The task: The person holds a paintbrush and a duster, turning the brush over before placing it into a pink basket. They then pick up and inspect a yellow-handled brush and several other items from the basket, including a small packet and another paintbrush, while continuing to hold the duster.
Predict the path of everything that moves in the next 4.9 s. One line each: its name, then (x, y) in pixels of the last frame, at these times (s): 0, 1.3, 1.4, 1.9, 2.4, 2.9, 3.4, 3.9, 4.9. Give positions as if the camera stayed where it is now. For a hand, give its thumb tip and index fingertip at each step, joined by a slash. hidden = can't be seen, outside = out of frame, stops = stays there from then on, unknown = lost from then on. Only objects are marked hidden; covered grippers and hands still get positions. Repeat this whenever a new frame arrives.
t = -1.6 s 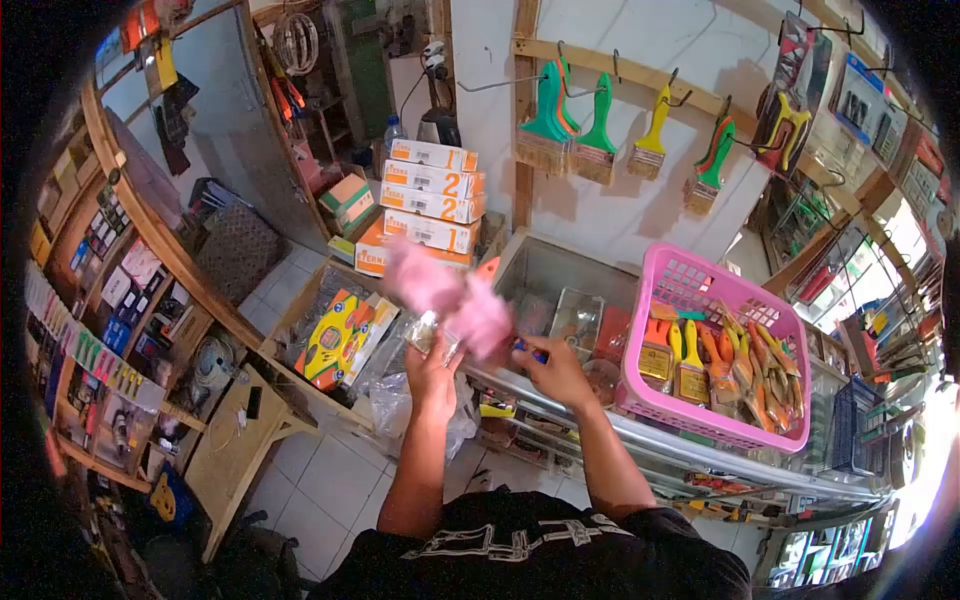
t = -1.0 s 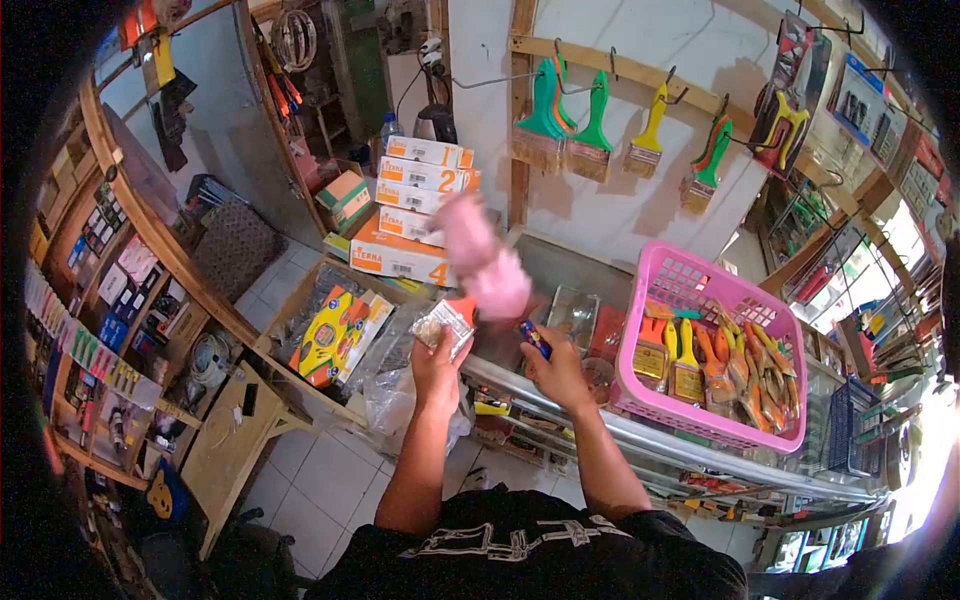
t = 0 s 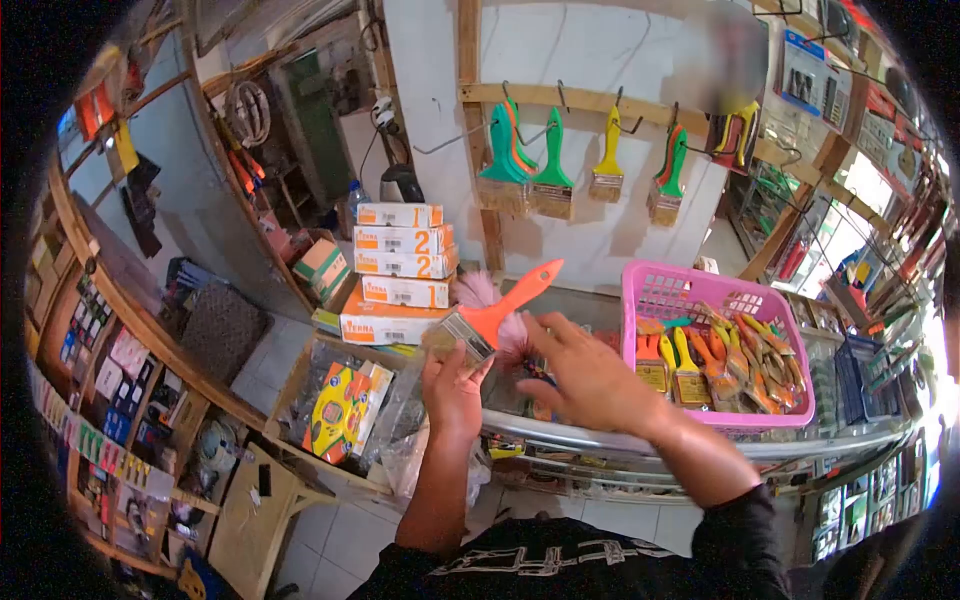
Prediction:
orange-handled paintbrush: (489, 318) (531, 239) (525, 230) (524, 205) (524, 207) (507, 203) (502, 214) (546, 177) (554, 169)
left hand: (455, 344)/(452, 324) (535, 285)/(526, 255) (530, 277)/(517, 246) (529, 254)/(511, 219) (524, 252)/(511, 206) (511, 234)/(501, 162) (518, 163)/(521, 125) (535, 213)/(529, 189) (530, 216)/(518, 193)
right hand: (524, 388)/(526, 318) (547, 282)/(541, 250) (544, 275)/(537, 240) (540, 246)/(539, 207) (537, 243)/(538, 185) (519, 241)/(529, 167) (512, 248)/(521, 180) (563, 211)/(583, 182) (571, 230)/(584, 203)

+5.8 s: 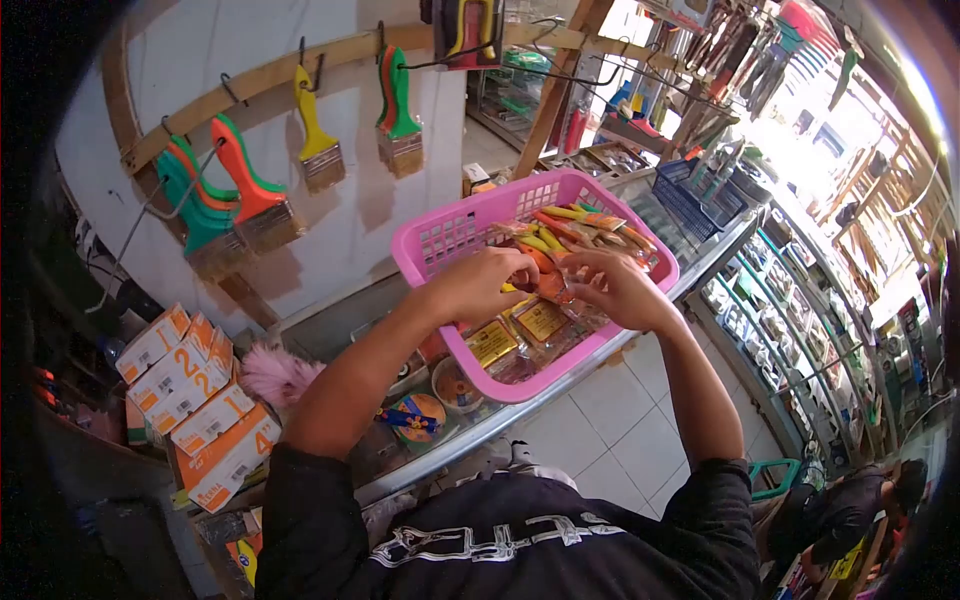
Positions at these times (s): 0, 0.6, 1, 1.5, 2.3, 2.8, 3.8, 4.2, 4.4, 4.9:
wide yellow-handled paintbrush: (528, 306) (518, 303) (511, 295) (527, 260) (567, 305) (540, 348) (559, 391) (548, 406) (529, 423) (477, 465)
left hand: (525, 298)/(531, 278) (486, 304)/(504, 291) (491, 295)/(498, 291) (528, 259)/(519, 250) (526, 273)/(543, 253) (504, 332)/(535, 303) (556, 380)/(533, 349) (537, 397)/(518, 361) (494, 408)/(484, 378) (435, 461)/(425, 430)
right hand: (570, 292)/(564, 267) (538, 326)/(533, 297) (524, 323)/(517, 282) (520, 266)/(530, 252) (579, 348)/(574, 309) (564, 374)/(566, 310) (578, 407)/(566, 364) (570, 422)/(565, 369) (551, 437)/(539, 384) (500, 480)/(477, 424)

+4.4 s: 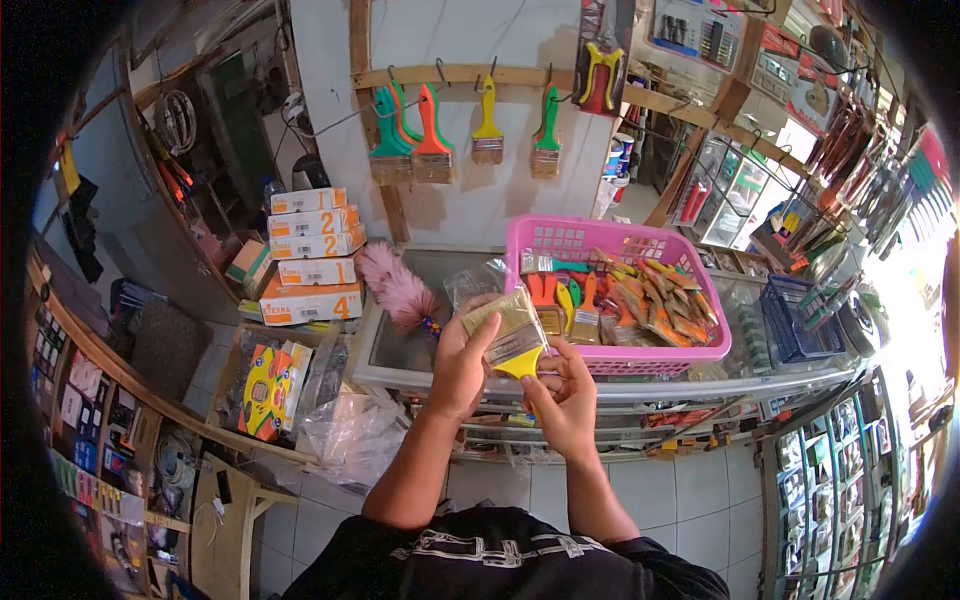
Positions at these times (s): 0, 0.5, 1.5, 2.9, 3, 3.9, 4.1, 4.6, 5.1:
wide yellow-handled paintbrush: (516, 354) (461, 351) (451, 394) (446, 381) (445, 381) (449, 381) (439, 379) (403, 370) (405, 354)
left hand: (494, 312)/(503, 299) (436, 314)/(446, 301) (427, 334)/(433, 312) (424, 315)/(421, 295) (418, 315)/(415, 297) (437, 345)/(423, 327) (436, 345)/(409, 334) (385, 348)/(359, 349) (390, 382)/(390, 346)
right hand: (526, 379)/(543, 338) (468, 375)/(482, 332) (459, 330)/(459, 308) (444, 317)/(449, 287) (445, 319)/(445, 298) (473, 310)/(473, 314) (437, 317)/(460, 313) (416, 358)/(413, 346) (408, 371)/(409, 346)

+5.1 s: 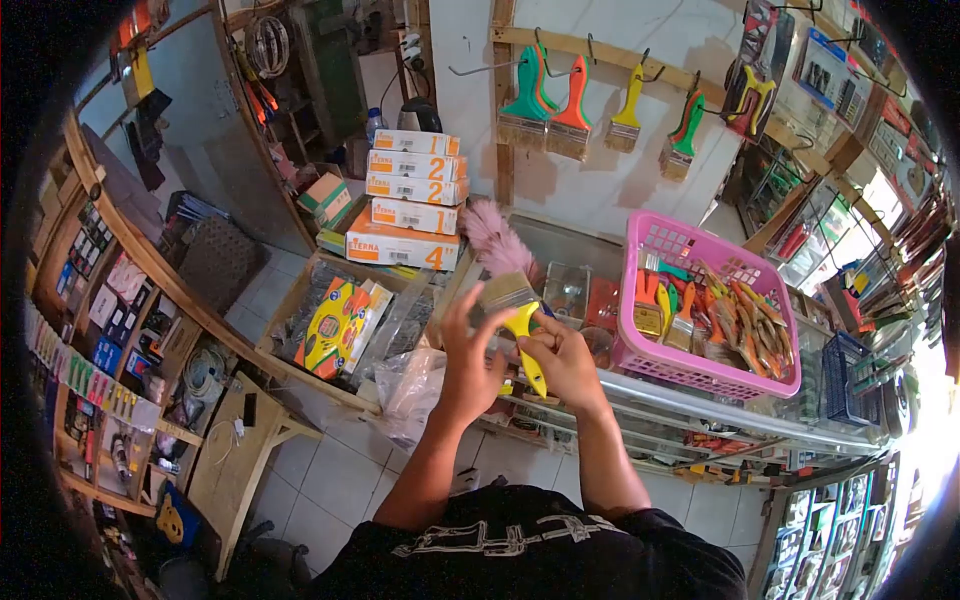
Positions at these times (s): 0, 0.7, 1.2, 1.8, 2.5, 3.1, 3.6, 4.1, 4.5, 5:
pink feather duster: (501, 250) (502, 253) (516, 219) (510, 251) (587, 254) (523, 284) (627, 246) (548, 308) (568, 261) (594, 229)
wide yellow-handled paintbrush: (519, 322) (475, 314) (420, 300) (418, 273) (505, 260) (543, 252) (522, 296) (565, 260) (544, 297) (522, 297)
left hand: (494, 348)/(509, 311) (473, 314)/(476, 302) (412, 297)/(410, 288) (396, 273)/(407, 259) (486, 259)/(497, 242) (482, 267)/(494, 253) (507, 269)/(527, 269) (550, 331)/(547, 287) (539, 327)/(536, 285) (512, 335)/(508, 293)
right hand: (520, 341)/(521, 315) (528, 300)/(547, 278) (535, 292)/(537, 282) (540, 341)/(548, 329) (588, 357)/(594, 345) (575, 356)/(583, 348) (631, 350)/(624, 368) (624, 379)/(622, 367) (604, 364)/(608, 348) (586, 331)/(584, 337)

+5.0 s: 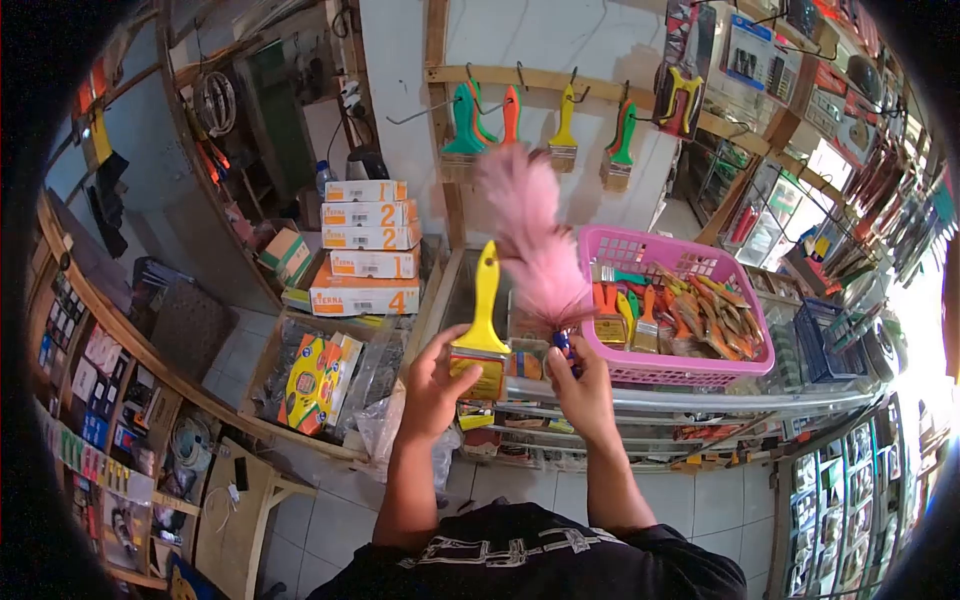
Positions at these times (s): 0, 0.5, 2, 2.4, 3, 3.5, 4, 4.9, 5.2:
pink feather duster: (540, 255) (518, 248) (475, 318) (467, 338) (537, 297) (553, 341) (519, 342) (494, 288) (492, 281)
wide yellow-handled paintbrush: (483, 330) (495, 332) (456, 308) (473, 297) (541, 365) (555, 327) (509, 301) (443, 337) (441, 342)
left hand: (479, 367)/(469, 328) (499, 364)/(483, 320) (443, 364)/(453, 333) (470, 372)/(457, 325) (507, 384)/(540, 358) (529, 378)/(547, 353) (495, 360)/(511, 342) (435, 361)/(447, 345) (430, 366)/(446, 351)
right hand: (550, 351)/(549, 357) (512, 365)/(511, 365) (544, 390)/(541, 375) (554, 386)/(553, 368) (602, 391)/(597, 383) (638, 401)/(634, 383) (596, 403)/(593, 382) (507, 350)/(515, 328) (499, 340)/(508, 317)

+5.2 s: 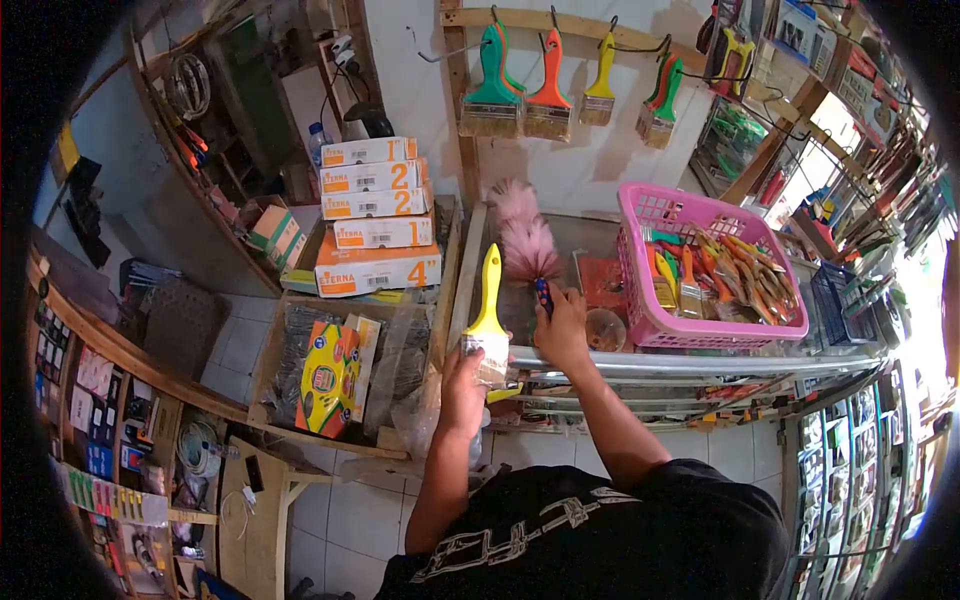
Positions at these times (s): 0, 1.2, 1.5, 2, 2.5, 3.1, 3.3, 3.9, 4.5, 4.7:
wide yellow-handled paintbrush: (487, 319) (527, 123) (535, 96) (530, 86) (539, 93) (556, 82) (558, 79) (562, 71) (582, 66) (582, 68)
left hand: (479, 349)/(492, 328) (532, 178)/(536, 149) (538, 153)/(537, 126) (530, 142)/(521, 54) (534, 139)/(535, 65) (544, 133)/(543, 69) (542, 127)/(546, 68) (541, 112)/(546, 61) (557, 140)/(557, 75) (603, 178)/(607, 114)
right hand: (542, 309)/(549, 283) (555, 200)/(565, 164) (553, 167)/(562, 139) (550, 166)/(578, 90) (549, 166)/(566, 92) (561, 159)/(571, 79) (567, 150)/(572, 77) (565, 136)/(567, 73) (596, 160)/(583, 93) (627, 192)/(608, 123)

